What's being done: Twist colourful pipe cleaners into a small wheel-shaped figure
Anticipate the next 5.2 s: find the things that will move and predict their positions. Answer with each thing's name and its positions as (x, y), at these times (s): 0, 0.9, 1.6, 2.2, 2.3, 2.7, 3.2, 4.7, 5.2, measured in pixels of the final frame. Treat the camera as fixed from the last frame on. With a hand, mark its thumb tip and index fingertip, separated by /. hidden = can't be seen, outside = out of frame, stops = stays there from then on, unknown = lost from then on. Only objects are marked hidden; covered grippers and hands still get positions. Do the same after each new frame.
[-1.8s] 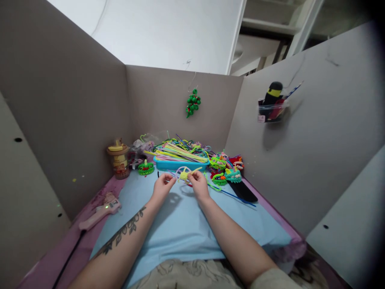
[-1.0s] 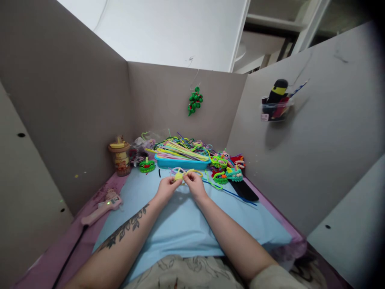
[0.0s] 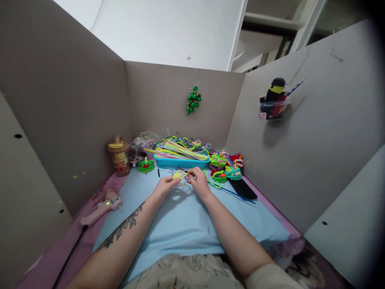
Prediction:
right hand: (189, 174)/(187, 176) (185, 178)/(185, 179) (182, 185)/(184, 181) (184, 183)/(185, 177) (183, 183)/(185, 177) (180, 181)/(179, 176) (182, 183)/(174, 181) (182, 183)/(184, 183) (180, 181)/(179, 176)

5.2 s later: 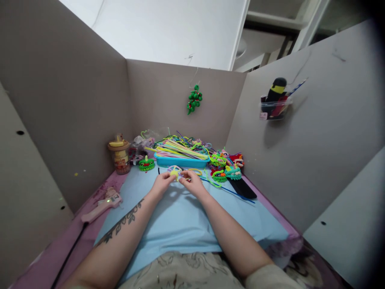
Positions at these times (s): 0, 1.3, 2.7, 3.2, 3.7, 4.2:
yellow and lilac pipe cleaner wheel: (174, 173) (177, 176) (184, 173) stops
left hand: (178, 175)/(177, 178) (177, 179)/(176, 182) (183, 183)/(181, 183) (181, 181)/(177, 181) (181, 185)/(180, 183) (178, 184)/(177, 181)
right hand: (180, 179)/(179, 175) (181, 177)/(183, 178) (188, 170)/(187, 175) stops

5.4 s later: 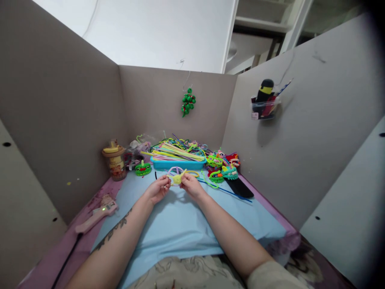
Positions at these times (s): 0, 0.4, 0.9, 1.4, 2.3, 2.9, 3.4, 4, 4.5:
left hand: (170, 180)/(168, 178) (170, 180)/(168, 175) (168, 176)/(168, 178) (169, 178)/(167, 178) (178, 186)/(175, 185) (174, 184)/(173, 182) (170, 177)/(171, 181) (165, 176)/(166, 178) (170, 177)/(173, 181)

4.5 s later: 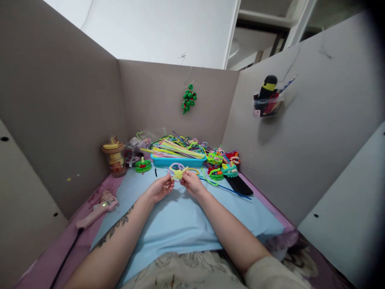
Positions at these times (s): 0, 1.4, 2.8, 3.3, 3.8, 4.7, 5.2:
left hand: (170, 174)/(173, 178) (166, 171)/(169, 177) (178, 179)/(171, 168) (177, 178)/(171, 169) (177, 178)/(170, 169) (178, 179)/(173, 172) (176, 182)/(173, 175)
right hand: (182, 172)/(183, 178) (179, 174)/(178, 180) (180, 174)/(180, 178) (180, 174)/(180, 175) (181, 174)/(181, 176) (179, 179)/(176, 179) (179, 182)/(176, 182)

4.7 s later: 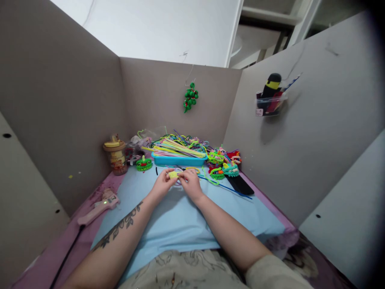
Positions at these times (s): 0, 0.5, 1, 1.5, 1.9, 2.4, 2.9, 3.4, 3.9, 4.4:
right hand: (179, 177)/(176, 178) (180, 181)/(176, 181) (181, 182)/(176, 183) (178, 182)/(177, 183) (175, 187)/(176, 182) (179, 178)/(175, 176) stops

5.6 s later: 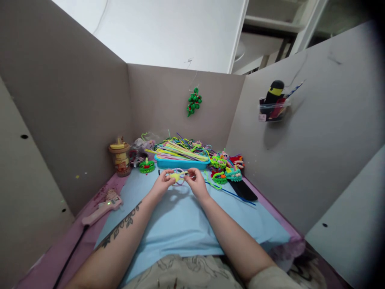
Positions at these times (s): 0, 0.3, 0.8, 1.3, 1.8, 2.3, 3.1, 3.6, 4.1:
right hand: (185, 176)/(187, 170) (184, 177)/(183, 177) (182, 179)/(182, 182) (185, 176)/(183, 177) (185, 176)/(188, 175) (185, 176)/(184, 176) (183, 179)/(182, 180) stops

